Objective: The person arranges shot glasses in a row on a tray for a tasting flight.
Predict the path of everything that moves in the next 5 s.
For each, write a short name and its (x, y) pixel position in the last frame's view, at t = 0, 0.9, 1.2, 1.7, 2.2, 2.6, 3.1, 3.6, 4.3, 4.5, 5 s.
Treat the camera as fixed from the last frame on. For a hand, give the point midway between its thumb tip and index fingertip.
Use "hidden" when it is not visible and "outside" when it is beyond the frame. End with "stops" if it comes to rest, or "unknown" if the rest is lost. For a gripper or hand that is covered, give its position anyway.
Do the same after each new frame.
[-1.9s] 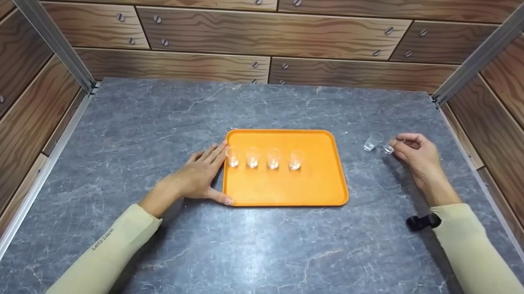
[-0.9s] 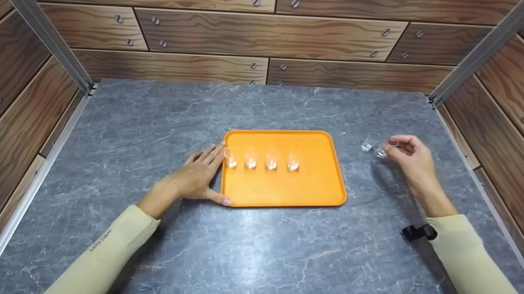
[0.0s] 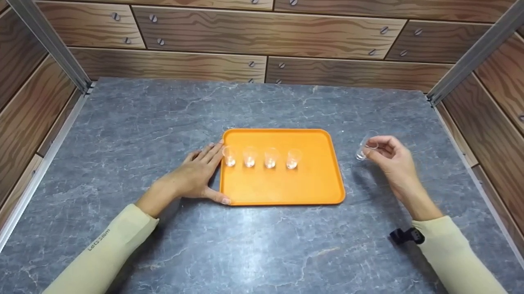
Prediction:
clear shot glass: (365, 151) (342, 156) (336, 158) (326, 158) (320, 160) (316, 160) stops
right hand: (369, 149) (348, 155) (341, 158) (331, 159) (324, 161) (321, 161) (317, 163) (318, 163) (320, 162) (322, 159) (329, 160)

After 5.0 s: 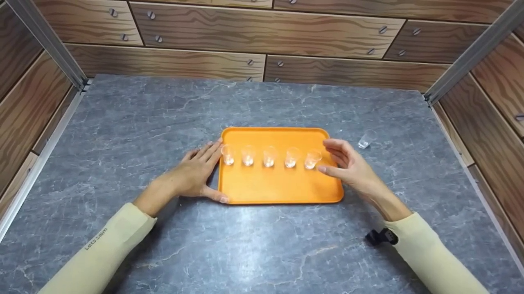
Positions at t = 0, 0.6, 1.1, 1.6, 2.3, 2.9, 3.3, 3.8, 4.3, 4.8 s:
right hand: (327, 158) (345, 156) (365, 150) (374, 149) (377, 142) (371, 142) (369, 142) (368, 141) (369, 143) (368, 146)

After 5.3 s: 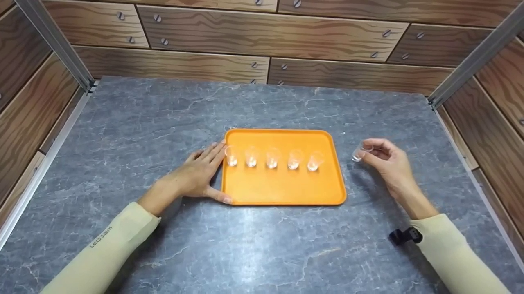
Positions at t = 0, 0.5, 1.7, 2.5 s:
clear shot glass: (361, 153) (354, 157) (336, 163) (333, 162)
right hand: (364, 152) (357, 158) (340, 162) (338, 162)

